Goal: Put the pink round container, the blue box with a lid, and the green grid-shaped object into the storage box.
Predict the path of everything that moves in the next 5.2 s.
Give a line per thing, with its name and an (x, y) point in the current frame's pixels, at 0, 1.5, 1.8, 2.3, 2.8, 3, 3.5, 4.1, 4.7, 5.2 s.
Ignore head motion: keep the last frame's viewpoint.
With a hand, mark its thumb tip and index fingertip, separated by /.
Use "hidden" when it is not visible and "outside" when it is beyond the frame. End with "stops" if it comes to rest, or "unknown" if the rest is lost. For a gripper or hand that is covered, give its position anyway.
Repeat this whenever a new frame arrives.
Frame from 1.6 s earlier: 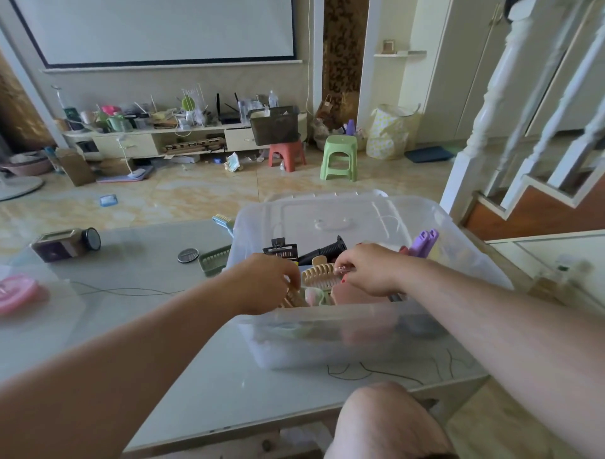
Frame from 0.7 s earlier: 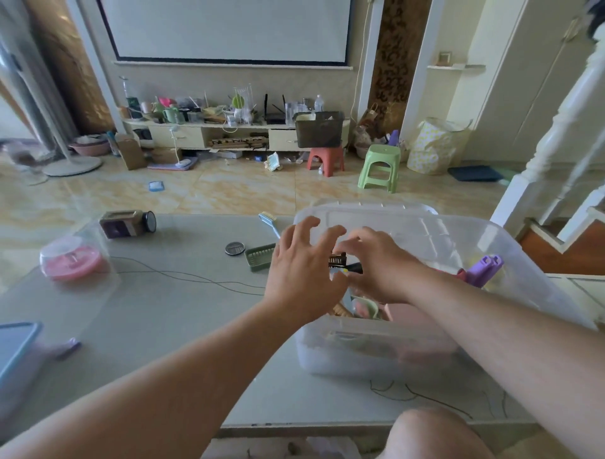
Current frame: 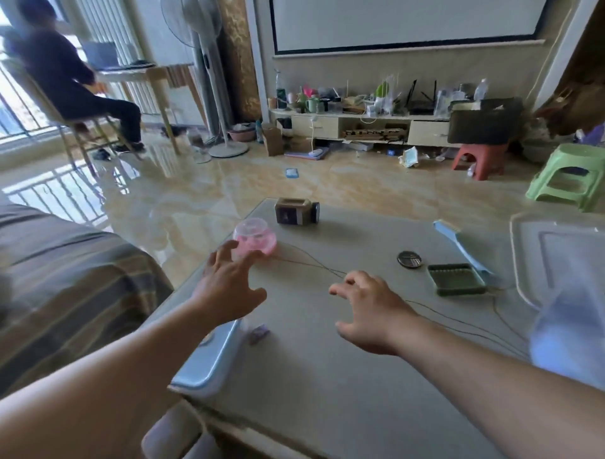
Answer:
pink round container with clear dome: (254, 238) (394, 351) (532, 296) outside outside outside outside hidden hidden outside
food box with blue lid: (208, 352) (208, 352) (208, 352) (208, 352) (208, 352) (208, 352) (208, 352) (208, 352) (250, 332) outside
small purple item: (257, 334) (257, 334) (257, 334) (257, 334) (257, 334) (257, 334) (257, 334) (257, 334) (309, 351) outside
left hand: (263, 291)/(260, 250) (398, 346)/(405, 365) (515, 299)/(516, 317) outside outside outside (535, 365)/(544, 322) (231, 359)/(192, 304) (268, 379)/(253, 302) outside
right hand: (335, 321)/(329, 287) (380, 387)/(420, 308) (549, 387)/(589, 221) outside outside outside outside (258, 359)/(252, 333) (309, 355)/(309, 353) outside

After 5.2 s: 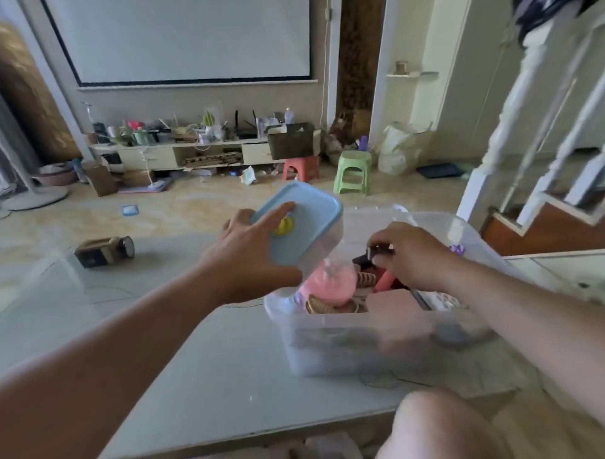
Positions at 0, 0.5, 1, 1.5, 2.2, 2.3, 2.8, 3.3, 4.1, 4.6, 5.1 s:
food box with blue lid: (295, 227) (390, 253) (417, 280) (416, 285) hidden hidden hidden hidden (407, 281) stops
small purple item: (375, 253) (410, 252) (439, 252) (399, 255) hidden hidden hidden hidden hidden hidden hidden
green grid soap dish: (248, 269) (248, 269) (248, 269) (248, 269) (248, 269) (248, 269) (248, 269) (244, 279) (406, 237) (393, 250) hidden
round metal drain cover: (219, 264) (219, 264) (219, 264) (219, 264) (219, 264) (219, 264) (219, 264) (212, 278) (323, 225) hidden hidden
left hand: (296, 277)/(291, 198) (390, 297)/(401, 231) (420, 307)/(433, 271) (422, 300)/(439, 281) (228, 286)/(233, 258) (187, 308)/(192, 273) (200, 291)/(204, 262) (214, 278)/(212, 267) (323, 230)/(333, 199) (308, 256)/(312, 252) (110, 312)/(121, 292)
right hand: (376, 258)/(368, 258) (431, 274)/(441, 277) (439, 259)/(433, 257) (401, 257)/(403, 250) (247, 260)/(245, 226) (220, 269)/(211, 238) (235, 280)/(215, 256) (254, 285)/(247, 268) (409, 259)/(403, 223) (387, 248)/(386, 229) (219, 252)/(205, 229)

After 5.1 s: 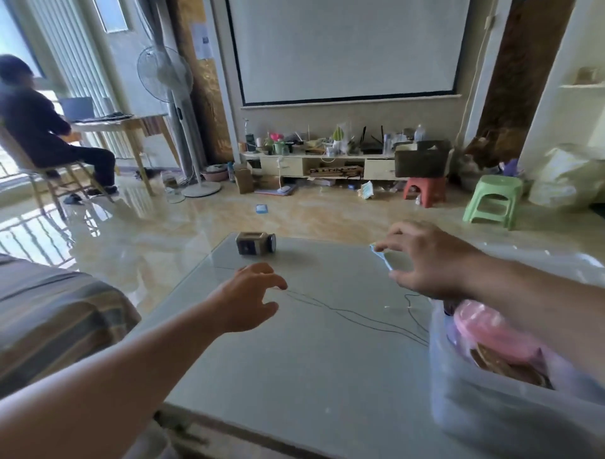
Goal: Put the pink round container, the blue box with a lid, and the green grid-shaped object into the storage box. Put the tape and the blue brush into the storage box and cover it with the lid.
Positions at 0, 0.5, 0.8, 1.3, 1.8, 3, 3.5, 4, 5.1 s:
brown jar with black lid: (255, 243) (255, 243) (262, 245) (308, 298) (478, 205) (203, 266) stops
blue brush: (382, 256) (382, 256) (382, 256) (332, 281) (586, 204) (281, 267) stops
clear plastic storage box: (525, 355) (525, 355) (525, 355) (525, 355) (525, 355) (525, 355) (503, 339) (245, 316) (292, 311)
left hand: (278, 305)/(287, 288) (251, 267)/(259, 242) (254, 257)/(269, 229) (305, 306)/(316, 279) (514, 230)/(477, 181) (441, 300)/(439, 262) (377, 302)/(392, 286) (241, 275)/(242, 248) (267, 307)/(265, 282)
right hand: (387, 274)/(372, 247) (344, 281)/(353, 261) (373, 264)/(386, 249) (343, 286)/(339, 281) outside/(602, 215) outside outside (377, 330)/(396, 331) (392, 310)/(396, 316)

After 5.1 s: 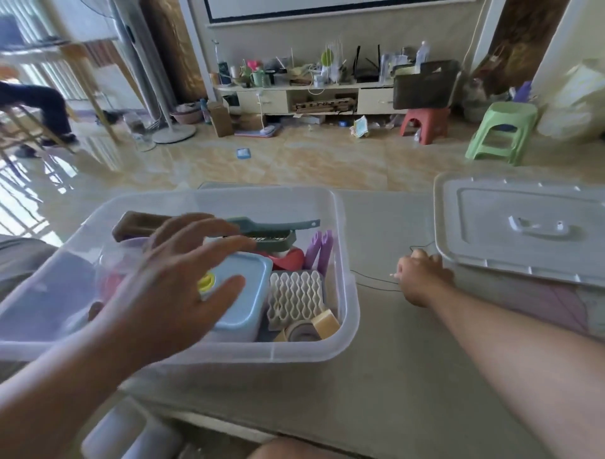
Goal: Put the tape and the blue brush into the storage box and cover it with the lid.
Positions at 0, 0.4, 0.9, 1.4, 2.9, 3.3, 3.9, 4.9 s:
white storage box lid with handle: (534, 227) (534, 227) (534, 227) (534, 227) (521, 348) outside (412, 207) (288, 223)
left hand: (242, 281)/(239, 246) (288, 295)/(295, 289) (390, 322)/(358, 316) (461, 247)/(452, 206) (488, 383)/(444, 309) outside (261, 217)/(250, 224) (146, 227)/(142, 238)
right hand: (398, 266)/(403, 272) (277, 259)/(275, 258) (376, 309)/(374, 314) (467, 262)/(462, 235) outside unknown

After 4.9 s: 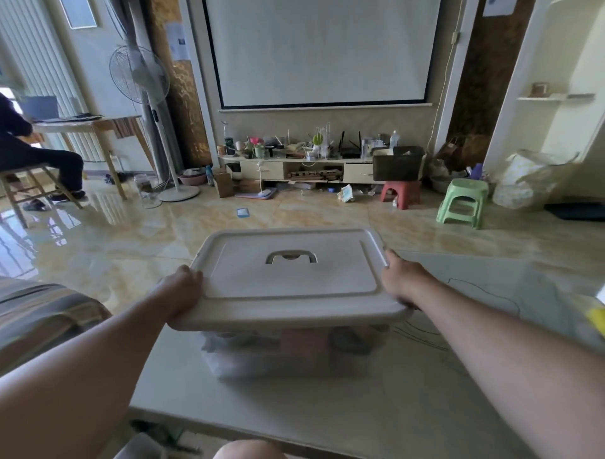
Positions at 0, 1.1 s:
clear plastic storage box: (295, 341) (377, 342)
white storage box lid with handle: (291, 273) (374, 273)
left hand: (195, 271)/(187, 280) (273, 267)/(275, 283)
right hand: (388, 264)/(389, 242) (464, 276)/(472, 299)

